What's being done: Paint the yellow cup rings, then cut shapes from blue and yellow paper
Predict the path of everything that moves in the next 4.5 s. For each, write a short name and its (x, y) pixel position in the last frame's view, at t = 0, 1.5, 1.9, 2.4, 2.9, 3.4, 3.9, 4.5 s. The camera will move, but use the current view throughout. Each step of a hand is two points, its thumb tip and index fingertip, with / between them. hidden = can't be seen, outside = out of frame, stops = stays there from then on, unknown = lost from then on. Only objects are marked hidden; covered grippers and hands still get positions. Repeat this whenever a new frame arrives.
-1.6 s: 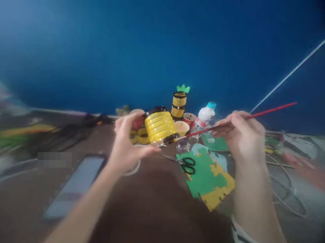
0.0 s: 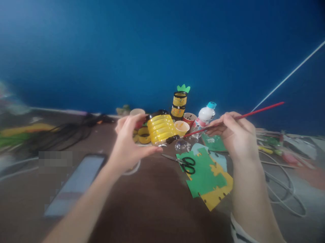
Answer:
long red paintbrush: (227, 122) (221, 123) (226, 123) (224, 123) (234, 125) (232, 125) (229, 126) (237, 124)
right hand: (223, 116)/(221, 120) (226, 114)/(223, 120) (232, 113)/(229, 120) (231, 114)/(227, 119) (232, 124)/(232, 120) (230, 123)/(233, 119) (229, 123)/(232, 120) (237, 122)/(239, 119)

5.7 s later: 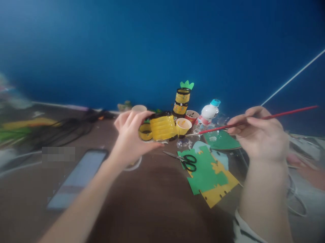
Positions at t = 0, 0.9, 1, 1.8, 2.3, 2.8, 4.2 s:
yellow ribbed plastic cup with black rim: (163, 128) (159, 122) (159, 122) (161, 123) (161, 123) (160, 123) (159, 122)
long red paintbrush: (248, 122) (219, 121) (220, 121) (219, 124) (219, 124) (229, 122) (235, 123)
left hand: (161, 142)/(153, 116) (152, 141)/(146, 113) (152, 142)/(146, 113) (153, 143)/(150, 113) (153, 143)/(150, 113) (153, 143)/(149, 113) (151, 141)/(147, 112)
right hand: (246, 119)/(250, 116) (229, 115)/(232, 113) (230, 116)/(232, 114) (234, 120)/(235, 112) (232, 119)/(232, 113) (245, 119)/(245, 111) (246, 118)/(248, 112)

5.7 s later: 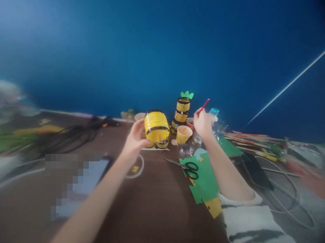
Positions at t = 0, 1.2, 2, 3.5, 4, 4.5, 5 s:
yellow ribbed plastic cup with black rim: (157, 127) (164, 134) (165, 138) (169, 145) (176, 140) (172, 140) (165, 138)
long red paintbrush: (200, 111) (244, 127) (240, 123) (186, 143) (197, 140) (195, 141) (246, 145)
left hand: (150, 141)/(147, 120) (159, 139)/(154, 126) (167, 148)/(157, 128) (166, 155)/(166, 134) (166, 152)/(166, 125) (164, 150)/(166, 129) (162, 148)/(160, 126)
right hand: (193, 111)/(194, 110) (244, 125)/(246, 122) (241, 124)/(243, 116) (177, 153)/(173, 133) (185, 152)/(182, 129) (181, 154)/(179, 124) (224, 127)/(218, 119)

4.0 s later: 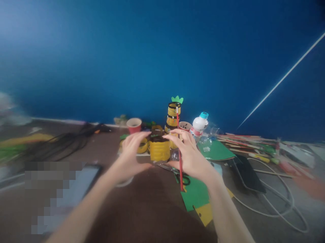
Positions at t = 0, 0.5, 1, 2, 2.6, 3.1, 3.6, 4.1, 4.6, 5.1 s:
yellow ribbed plastic cup with black rim: (159, 149) (155, 149) (149, 147) (142, 145) (150, 148) stops
long red paintbrush: (180, 148) (177, 150) (217, 156) (220, 147) (219, 149) (217, 149) (218, 149) (220, 148) (223, 158) (224, 177)
left hand: (150, 162)/(149, 134) (149, 159)/(150, 138) (146, 157)/(144, 135) (139, 157)/(137, 131) (144, 164)/(140, 136) (144, 164)/(140, 136) (144, 164)/(140, 135) (144, 163)/(139, 135) (144, 161)/(140, 134) (148, 163)/(142, 137)
right hand: (169, 161)/(164, 138) (164, 163)/(161, 133) (199, 137)/(193, 130) (207, 143)/(204, 127) (205, 147)/(206, 136) (209, 146)/(211, 138) (208, 146)/(210, 141) (213, 146)/(216, 141) (221, 151)/(224, 146) (206, 164)/(207, 166)

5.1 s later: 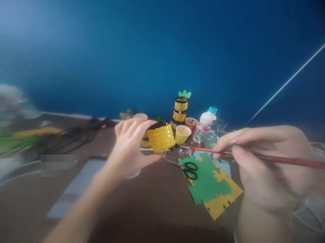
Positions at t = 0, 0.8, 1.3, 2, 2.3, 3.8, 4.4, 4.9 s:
yellow ribbed plastic cup with black rim: (161, 138) (157, 138) (155, 139) (155, 140) (162, 144) (154, 140) (156, 141) (156, 141)
long red paintbrush: (250, 155) (243, 153) (243, 151) (198, 158) (180, 152) (212, 142) stops
left hand: (160, 151)/(155, 124) (158, 150)/(153, 124) (154, 151)/(151, 126) (153, 150)/(154, 129) (160, 155)/(162, 132) (153, 149)/(149, 130) (154, 150)/(150, 131) (155, 151)/(150, 131)
right hand: (228, 145)/(232, 145) (241, 144)/(242, 146) (236, 140)/(226, 138) (176, 153)/(177, 126) (166, 157)/(168, 131) (193, 138)/(194, 127) (193, 141)/(194, 129) (197, 140)/(198, 130)

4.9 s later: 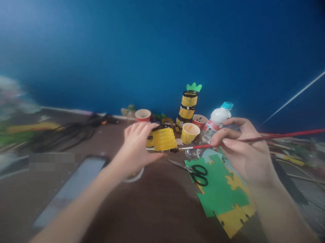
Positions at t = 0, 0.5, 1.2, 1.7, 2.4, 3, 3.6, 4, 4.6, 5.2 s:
long red paintbrush: (246, 140) (245, 142) (245, 142) (245, 142) (245, 140) (246, 140) (250, 138) (252, 145) (251, 148) (248, 152)
right hand: (222, 139)/(227, 125) (220, 141)/(224, 128) (220, 140)/(225, 129) (222, 140)/(227, 128) (225, 139)/(230, 127) (226, 138)/(232, 126) (229, 136)/(236, 126) (226, 140)/(237, 130) (225, 144)/(237, 132) (224, 147)/(236, 136)

